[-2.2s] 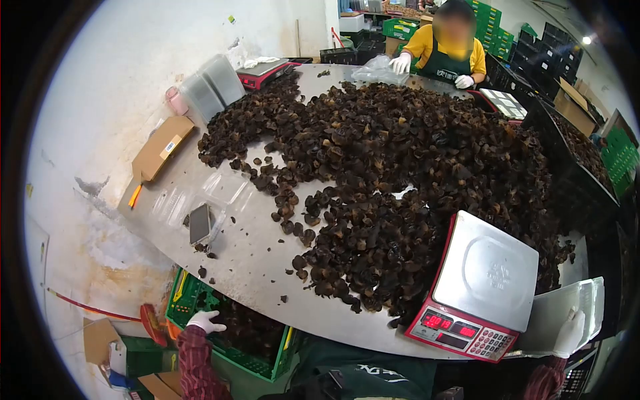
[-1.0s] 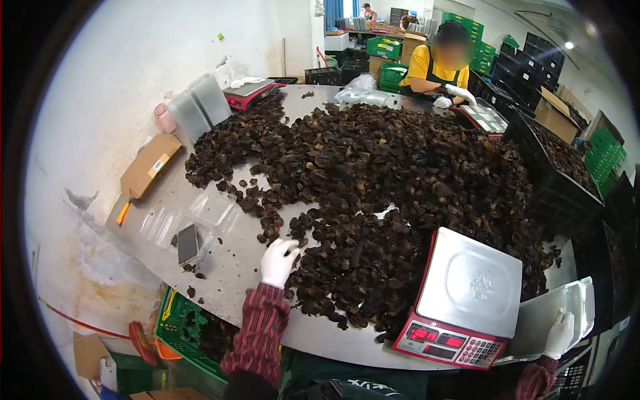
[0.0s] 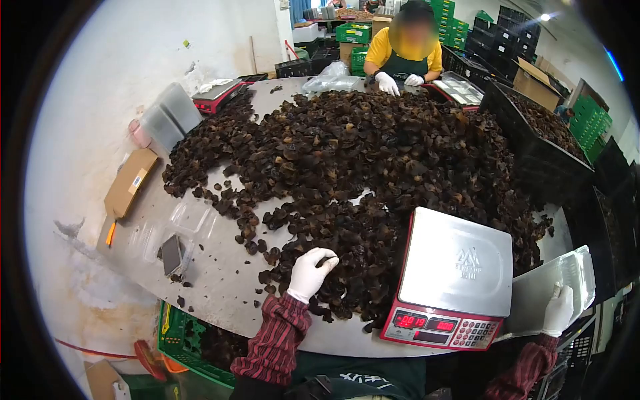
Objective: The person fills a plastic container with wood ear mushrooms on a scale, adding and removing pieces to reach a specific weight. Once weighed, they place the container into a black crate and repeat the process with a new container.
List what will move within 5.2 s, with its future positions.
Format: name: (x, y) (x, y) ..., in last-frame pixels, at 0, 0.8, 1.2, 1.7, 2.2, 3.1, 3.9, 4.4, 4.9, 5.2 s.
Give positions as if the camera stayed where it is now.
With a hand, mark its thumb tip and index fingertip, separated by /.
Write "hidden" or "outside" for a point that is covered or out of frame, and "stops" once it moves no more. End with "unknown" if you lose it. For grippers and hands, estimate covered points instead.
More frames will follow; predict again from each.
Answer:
clear plastic clamshell container: hidden hidden hidden hidden hidden hidden (548, 237) (445, 254) stops
handful of wood ear mushrooms: hidden hidden hidden hidden hidden hidden (322, 248) (461, 272) (438, 277) (438, 277)
left hand: (335, 260)/(332, 256) (236, 293)/(231, 303) (247, 299)/(237, 284) (375, 307)/(376, 285) (254, 218)/(246, 203) (321, 231)/(328, 225) (322, 250)/(327, 246) (449, 286)/(458, 279) (339, 222)/(326, 223) (297, 216)/(297, 216)
right hand: (558, 285)/(560, 294) (558, 285)/(560, 294) (559, 285)/(561, 293) (560, 285)/(561, 293) (559, 283)/(560, 294) (561, 290)/(563, 296) (513, 311)/(515, 315) (428, 317)/(437, 317) (487, 301)/(485, 309) (519, 291)/(519, 303)

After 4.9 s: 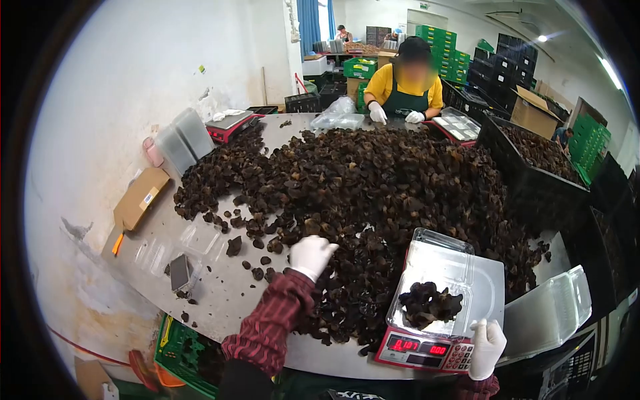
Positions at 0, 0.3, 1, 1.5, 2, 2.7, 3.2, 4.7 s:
wood ear mushroom piece: hidden hidden hidden (337, 292) (230, 339) hidden hidden hidden
left hand: (340, 254)/(328, 254) (302, 247)/(301, 247) (305, 264)/(301, 261) (342, 295)/(340, 288) (230, 332)/(231, 322) (350, 268)/(356, 259) (439, 321)/(449, 308) (409, 293)/(417, 278)
right hand: (475, 324)/(474, 331) (506, 313)/(506, 324) (565, 313)/(560, 321) (564, 314)/(560, 321) (564, 316)/(560, 322) (565, 325)/(563, 326) (460, 318)/(464, 314) (473, 314)/(476, 307)

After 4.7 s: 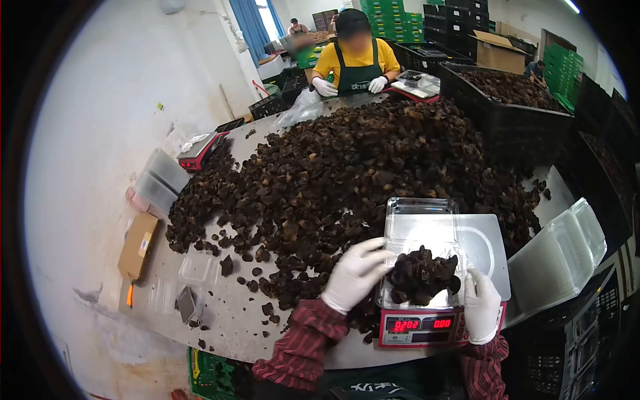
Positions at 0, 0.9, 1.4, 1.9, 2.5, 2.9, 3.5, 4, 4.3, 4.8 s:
clear plastic clamshell container: (422, 255) (428, 246) (428, 247) (426, 254) (424, 258) (433, 253) (425, 254) (428, 275) (427, 278) (471, 335)
left hand: (388, 273)/(391, 256) (427, 282)/(441, 262) (427, 271)/(433, 261) (356, 271)/(360, 259) (379, 286)/(385, 273) (386, 304)/(382, 274) (393, 223)/(386, 196) (384, 299)/(380, 273) (383, 305)/(375, 275) (382, 337)/(378, 309)
right hand: (467, 281)/(470, 272) (466, 275)/(469, 266) (466, 274)/(470, 264) (483, 282)/(488, 272) (428, 309)/(445, 286) (424, 291)/(426, 275) (468, 271)/(469, 262) (462, 299)/(453, 311) (456, 302)/(450, 307) (456, 361)/(461, 361)

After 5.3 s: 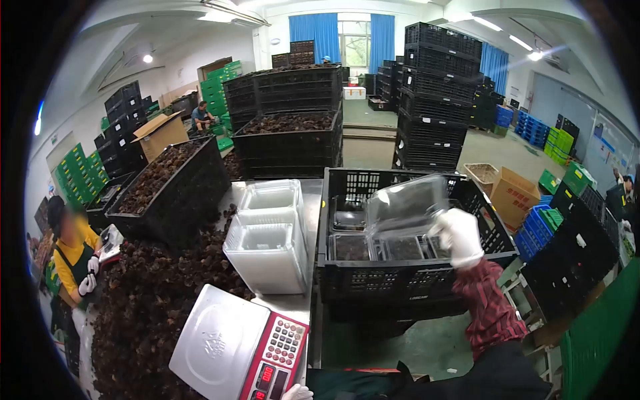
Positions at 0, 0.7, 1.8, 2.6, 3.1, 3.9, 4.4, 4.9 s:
clear plastic clamshell container: (405, 207) (417, 217) hidden hidden hidden hidden hidden hidden
clear plastic clamshell container: hidden hidden hidden (210, 341) (211, 339) (211, 339) (200, 353) (197, 361)
handful of wood ear mushrooms: hidden hidden hidden hidden hidden outside (213, 361) (208, 373)
left hand: outside/(296, 386) outside outside outside outside outside (225, 371)/(217, 356) outside/(180, 390)
right hand: (441, 217)/(439, 228) (411, 222)/(423, 228) (264, 235)/(280, 239) (245, 368)/(230, 362) (293, 202)/(295, 209) (276, 249)/(275, 248) (231, 348)/(228, 341) (228, 336)/(232, 333)

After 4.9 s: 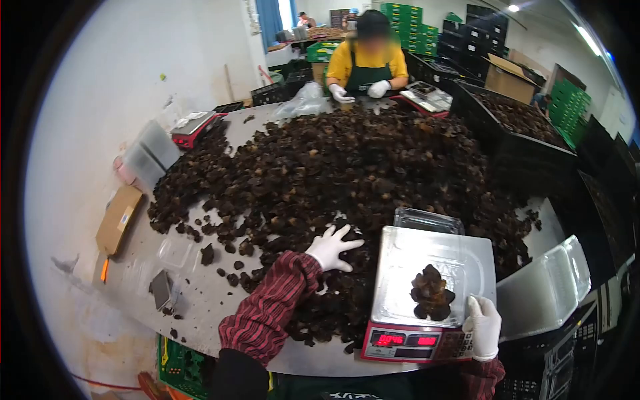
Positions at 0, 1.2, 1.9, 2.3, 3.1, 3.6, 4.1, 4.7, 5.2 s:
left hand: (347, 265)/(358, 242) (330, 305)/(331, 278) (321, 303)/(324, 289) (304, 295)/(310, 287) (424, 285)/(446, 282) (315, 289)/(319, 283) (435, 299)/(448, 290) (387, 282)/(383, 274) (253, 320)/(260, 317)
right hand: (472, 300)/(469, 300) (471, 301)/(474, 295) (459, 303)/(466, 297) (463, 300)/(470, 294) (456, 299)/(457, 293) (472, 302)/(471, 297) (460, 301)/(464, 294) (465, 303)/(466, 296) (497, 302)/(497, 294)

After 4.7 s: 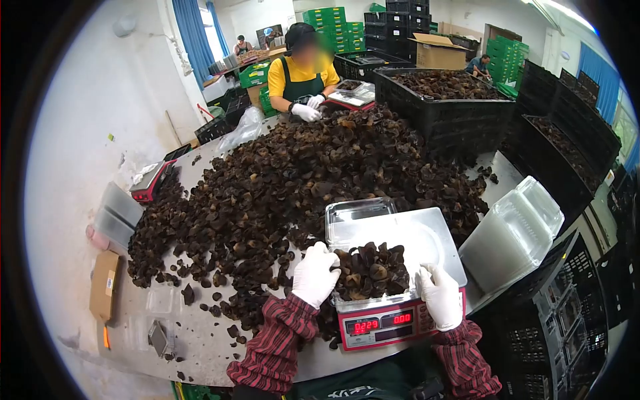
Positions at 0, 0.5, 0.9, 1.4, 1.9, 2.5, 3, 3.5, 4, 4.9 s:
clear plastic clamshell container: (367, 254) (367, 254) (367, 254) (367, 254) (367, 254) (367, 254) (367, 254) (367, 254) (371, 243) (366, 275)
left hand: (340, 274)/(334, 267) (233, 338)/(238, 333) (233, 361)/(230, 344) (275, 300)/(281, 292) (335, 278)/(349, 256) (299, 300)/(299, 286) (296, 299)/(293, 290) (319, 267)/(333, 252) (328, 228)/(315, 199) (335, 312)/(321, 295)
right hand: (422, 273)/(422, 266) (453, 263)/(452, 256) (442, 265)/(438, 262) (451, 283)/(449, 279) (430, 286)/(431, 280) (445, 277)/(441, 279) (440, 283)/(436, 284) (439, 283)/(437, 283) (423, 273)/(414, 291) (414, 299)/(410, 307)

